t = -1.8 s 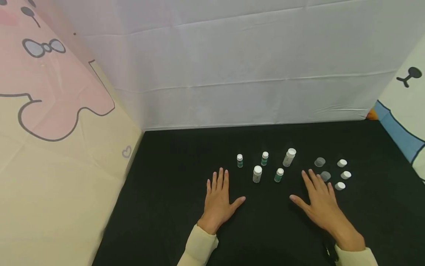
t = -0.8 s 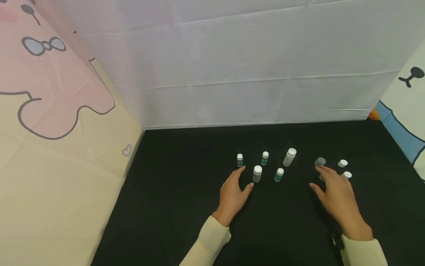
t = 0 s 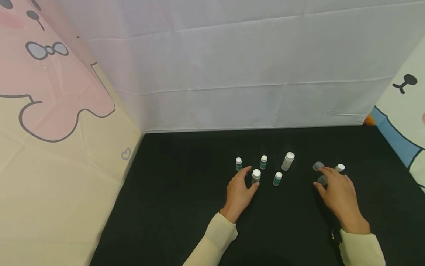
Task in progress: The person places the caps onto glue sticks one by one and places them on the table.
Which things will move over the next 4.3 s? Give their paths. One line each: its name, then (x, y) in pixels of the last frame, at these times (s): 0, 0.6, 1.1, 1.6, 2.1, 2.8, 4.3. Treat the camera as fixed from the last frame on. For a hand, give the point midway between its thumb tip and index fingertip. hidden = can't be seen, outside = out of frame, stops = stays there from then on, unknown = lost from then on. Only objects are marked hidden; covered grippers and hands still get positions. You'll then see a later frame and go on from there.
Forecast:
large white glue stick: (256, 177) (256, 177) (255, 177) (256, 178) (255, 180) (253, 182) (257, 186)
translucent cap: (323, 180) (323, 180) (322, 181) (322, 182) (322, 183) (315, 181) (283, 182)
left hand: (254, 174) (255, 175) (257, 177) (258, 178) (257, 180) (256, 181) (259, 185)
right hand: (316, 176) (319, 178) (318, 180) (319, 180) (320, 180) (313, 180) (280, 180)

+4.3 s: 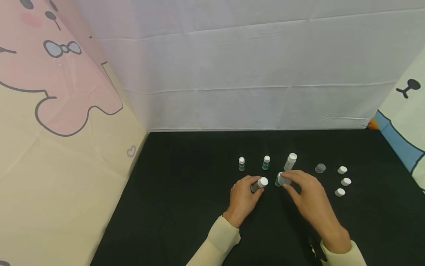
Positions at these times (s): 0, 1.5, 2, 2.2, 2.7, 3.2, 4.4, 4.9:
large white glue stick: (259, 185) (258, 188) (260, 189) (260, 190) (260, 192) (260, 194) hidden hidden
translucent cap: (285, 180) (272, 186) (271, 188) (272, 189) (272, 192) (270, 194) (259, 200) (257, 200)
left hand: (262, 184) (262, 186) (263, 187) (263, 188) (261, 190) (263, 192) (258, 197) (257, 195)
right hand: (282, 180) (270, 186) (269, 188) (269, 189) (268, 193) (267, 195) (260, 202) (259, 202)

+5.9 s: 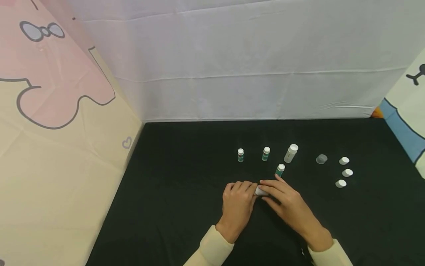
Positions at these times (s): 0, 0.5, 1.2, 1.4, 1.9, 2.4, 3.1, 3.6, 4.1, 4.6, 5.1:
large white glue stick: (256, 191) (247, 186) (237, 184) (235, 183) (227, 180) (220, 177) (207, 173) (201, 170) (196, 171) (193, 169) (192, 168)
translucent cap: (262, 191) (254, 185) (243, 183) (241, 182) (233, 180) (226, 176) (213, 171) (206, 170) (201, 169) (199, 168) (197, 168)
left hand: (257, 189) (248, 185) (238, 183) (235, 182) (228, 180) (220, 177) (207, 173) (201, 171) (195, 171) (192, 169) (190, 168)
right hand: (261, 193) (270, 190) (281, 189) (285, 189) (297, 186) (305, 185) (324, 186) (333, 186) (341, 187) stops

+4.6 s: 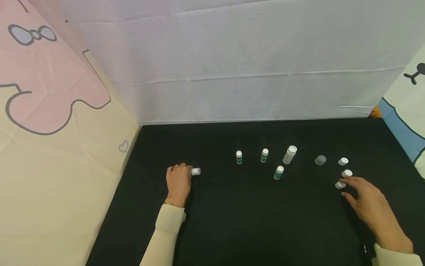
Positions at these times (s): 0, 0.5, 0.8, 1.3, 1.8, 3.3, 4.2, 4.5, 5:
large white glue stick: (191, 172) (189, 171) (188, 171) (188, 172) hidden (183, 172) stops
small white cap: (340, 185) (340, 185) (340, 185) (341, 187) (341, 186) (310, 181) (292, 181) (289, 182) (285, 182)
left hand: (190, 172) (188, 171) (187, 171) (188, 172) (196, 170) (227, 161) (236, 158) (237, 157) (240, 156)
right hand: (342, 189) (340, 187) (337, 188) (338, 189) (337, 187) (307, 182) (288, 182) (285, 182) (281, 184)

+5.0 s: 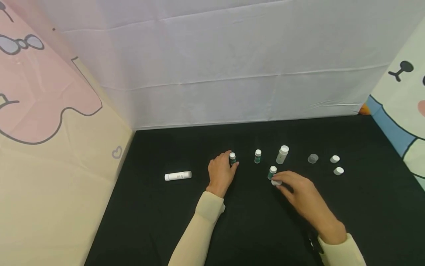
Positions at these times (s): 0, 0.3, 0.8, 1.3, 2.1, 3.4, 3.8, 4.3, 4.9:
small green glue stick: (232, 159) (232, 159) (235, 162) (238, 168) (248, 175) (252, 179) (253, 179) (253, 181) hidden
small white cap: (277, 182) (274, 183) (272, 184) (268, 183) (264, 180) (259, 179) (260, 180) (259, 181) (255, 182)
left hand: (234, 158) (234, 158) (236, 162) (240, 166) (249, 174) (254, 177) stops
right hand: (274, 184) (272, 185) (270, 185) (266, 185) (263, 183) (258, 182) stops

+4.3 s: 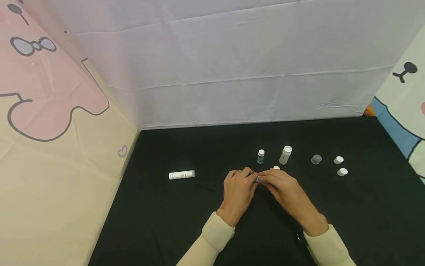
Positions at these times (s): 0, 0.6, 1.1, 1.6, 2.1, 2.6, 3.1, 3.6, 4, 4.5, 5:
small green glue stick: (256, 180) hidden hidden hidden hidden (245, 175) (233, 173) (223, 171) (219, 170) stops
small white cap: (262, 180) (258, 180) (258, 180) (258, 181) (260, 181) (250, 175) (237, 172) (228, 170) (223, 169) (220, 170) (220, 172)
left hand: (257, 178) (256, 179) (256, 178) (256, 177) (256, 179) (246, 175) (234, 173) (224, 171) (219, 170) (216, 171) (216, 173)
right hand: (261, 181) (260, 183) (260, 183) (257, 182) (259, 183) (262, 180) (268, 178) (275, 177) (280, 176) (289, 176) (297, 174)

